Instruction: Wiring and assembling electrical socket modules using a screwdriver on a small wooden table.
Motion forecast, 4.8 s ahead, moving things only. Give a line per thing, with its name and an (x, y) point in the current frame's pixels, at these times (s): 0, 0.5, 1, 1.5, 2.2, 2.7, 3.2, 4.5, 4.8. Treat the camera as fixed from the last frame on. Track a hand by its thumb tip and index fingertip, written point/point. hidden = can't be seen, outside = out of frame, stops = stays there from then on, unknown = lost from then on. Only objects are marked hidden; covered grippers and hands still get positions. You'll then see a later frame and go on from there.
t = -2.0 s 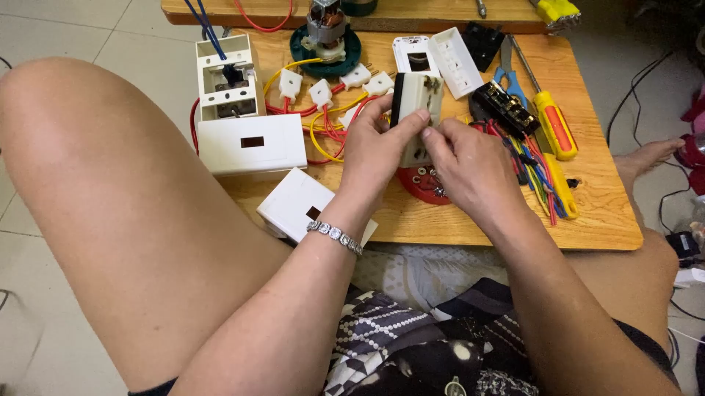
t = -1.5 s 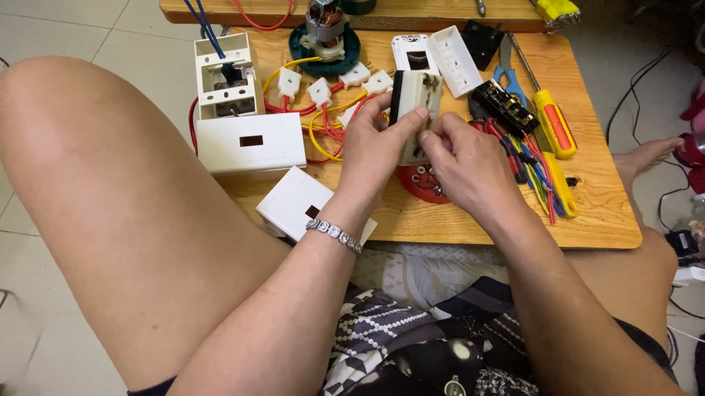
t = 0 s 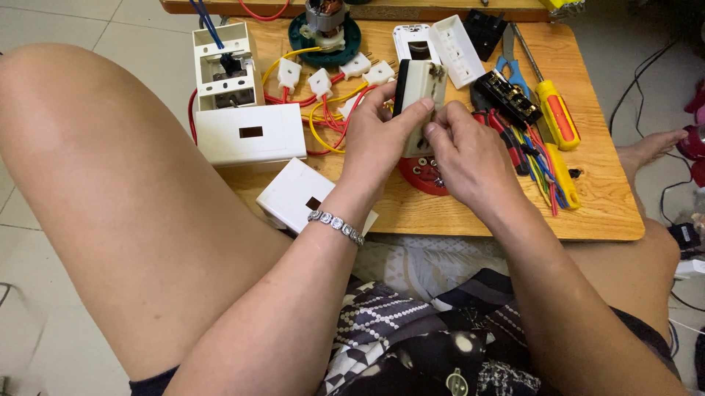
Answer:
white socket module with black back: (419, 106) (396, 102) (392, 108) (396, 102) (401, 106) stops
small orange tester screwdriver: hidden (487, 169) (490, 148) (476, 139) (470, 141) (464, 148) (467, 146) (467, 164) (461, 151)
left hand: (432, 103)/(406, 87) (406, 84)/(387, 82) (407, 98)/(383, 90) (413, 122)/(385, 97) (416, 132)/(393, 104) (415, 135)/(396, 102) (413, 134)/(397, 99) (416, 134)/(405, 98) (409, 134)/(402, 98)
right hand: (434, 131)/(434, 137) (495, 147)/(497, 147) (495, 171)/(503, 158) (482, 159)/(477, 136) (476, 158)/(473, 139) (477, 156)/(462, 154) (471, 157)/(469, 145) (462, 156)/(461, 155) (459, 160)/(452, 145)

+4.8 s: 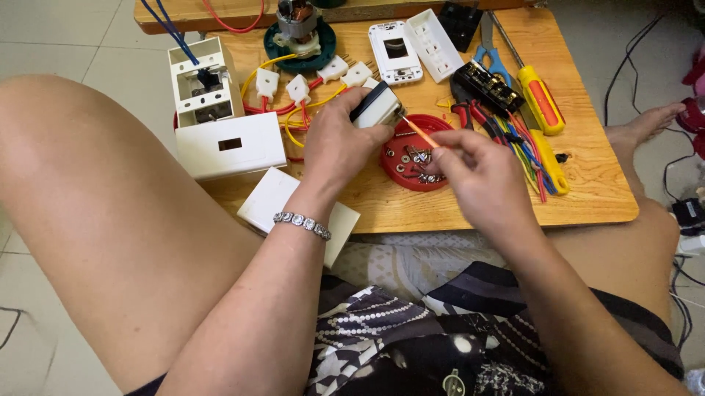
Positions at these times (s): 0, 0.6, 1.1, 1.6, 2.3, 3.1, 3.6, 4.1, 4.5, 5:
white socket module with black back: (377, 107) (382, 113) (374, 108) (420, 87) (448, 87) (439, 86) (446, 84) (441, 85) (410, 95) (412, 102)
small orange tester screwdriver: (436, 146) (435, 152) (462, 99) (446, 140) (446, 140) (446, 146) (447, 147) (449, 142) (440, 116) (444, 121)
left hand: (386, 134)/(376, 99) (385, 141)/(382, 108) (355, 66)/(365, 85) (375, 73)/(410, 70) (393, 95)/(407, 90) (405, 86)/(397, 75) (425, 104)/(410, 102) (391, 94)/(391, 91) (420, 109)/(384, 51) (418, 109)/(398, 65)
right hand: (435, 156)/(428, 141) (444, 154)/(431, 148) (444, 114)/(437, 113) (433, 105)/(424, 107) (480, 98)/(425, 101) (469, 108)/(439, 114) (474, 103)/(434, 105) (456, 108)/(431, 102) (416, 137)/(417, 97) (420, 138)/(422, 104)

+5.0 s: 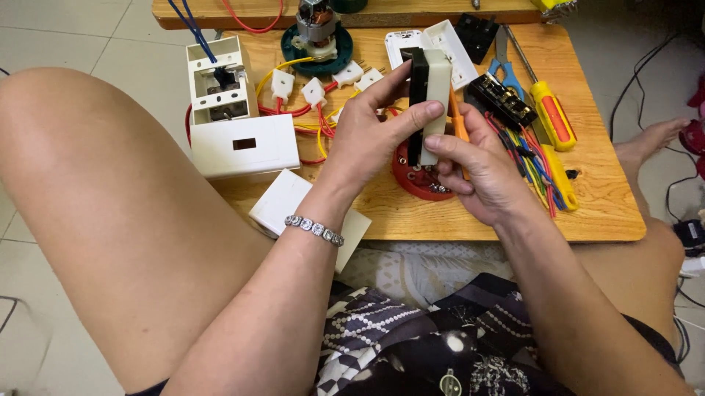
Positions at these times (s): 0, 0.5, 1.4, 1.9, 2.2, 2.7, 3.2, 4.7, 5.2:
white socket module with black back: (428, 106) (408, 93) (426, 81) (382, 85) (392, 90) (397, 94) (402, 96) (377, 69) (388, 81)
small orange tester screwdriver: (459, 126) (445, 126) (453, 126) (467, 121) (447, 140) (442, 147) (443, 151) (491, 132) (476, 155)
left hand: (435, 112)/(415, 69) (388, 69)/(410, 100) (423, 122)/(399, 86) (387, 110)/(368, 90) (395, 129)/(373, 95) (396, 130)/(378, 89) (397, 138)/(385, 90) (381, 108)/(353, 74) (390, 118)/(363, 84)
right hand: (434, 142)/(438, 109) (437, 121)/(430, 115) (439, 115)/(433, 110) (465, 131)/(465, 117) (453, 154)/(450, 138) (450, 155)/(441, 140) (450, 157)/(439, 144) (497, 140)/(496, 135) (560, 120)/(569, 111)

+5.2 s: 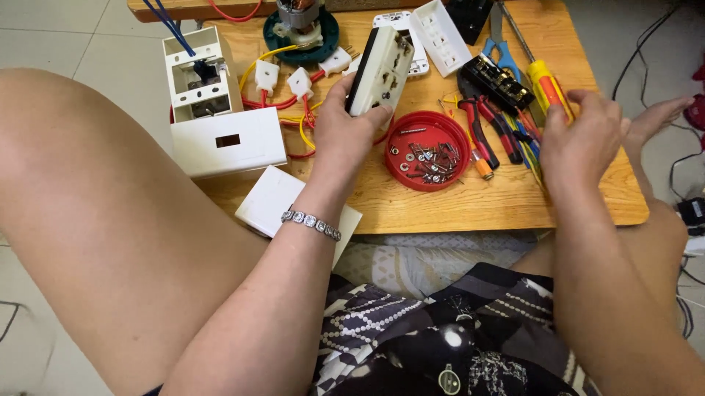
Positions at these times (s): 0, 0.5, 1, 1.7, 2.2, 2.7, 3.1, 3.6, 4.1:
large yellow and red screwdriver: (538, 69) (552, 61) (549, 92) (492, 190) (496, 188) (508, 176) (502, 192) (503, 175) (494, 174)
left hand: (382, 113)/(354, 78) (378, 113)/(352, 77) (378, 114)/(349, 74) (373, 123)/(357, 69) (374, 124)/(357, 69) (369, 128)/(358, 70) (371, 126)/(362, 68) (369, 120)/(358, 61) (364, 114)/(347, 61)
right hand: (561, 109)/(570, 99) (584, 101)/(580, 109) (528, 100)/(535, 97) (488, 211)/(499, 190) (494, 210)/(506, 188) (505, 188)/(511, 155) (504, 184)/(477, 205) (507, 187)/(510, 161) (498, 196)/(498, 168)

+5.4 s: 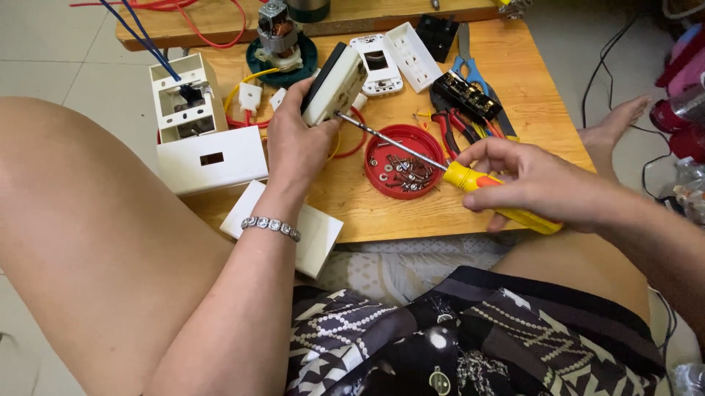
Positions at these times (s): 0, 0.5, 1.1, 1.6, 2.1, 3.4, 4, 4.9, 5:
right hand: (470, 202)/(457, 172) (489, 158)/(459, 178) (487, 165)/(469, 185) (469, 180)/(457, 162) (468, 191)/(457, 156) (471, 195)/(460, 163) (476, 198)/(464, 162) (476, 188)/(463, 166) (480, 179)/(460, 191)

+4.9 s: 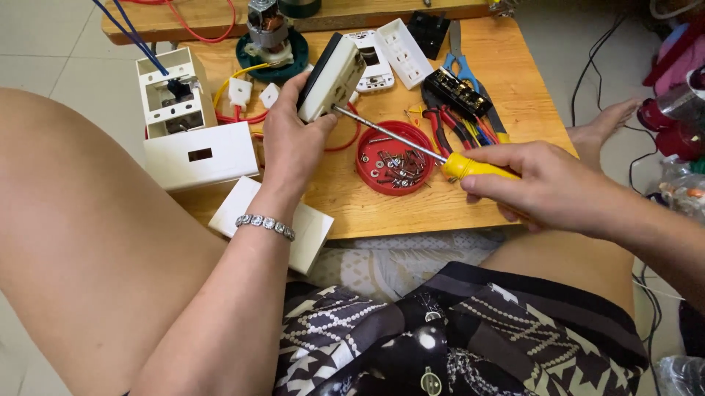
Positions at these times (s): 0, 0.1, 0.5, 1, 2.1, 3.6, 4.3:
white socket module with black back: (332, 78) (332, 78) (330, 77) (332, 79) (331, 79) (347, 105) (351, 118)
large yellow and red screwdriver: (452, 164) (452, 166) (454, 163) (451, 164) (462, 163) (488, 91) (488, 91)
left hand: (331, 121)/(308, 73) (332, 121)/(309, 73) (331, 121)/(307, 75) (332, 123)/(306, 73) (335, 121)/(313, 82) (335, 91)/(341, 101) (332, 80)/(334, 96)
right hand: (473, 185)/(460, 163) (477, 176)/(458, 188) (477, 161)/(454, 166) (475, 172)/(443, 153) (469, 152)/(444, 171) (423, 103)/(419, 98) (360, 138)/(373, 107)

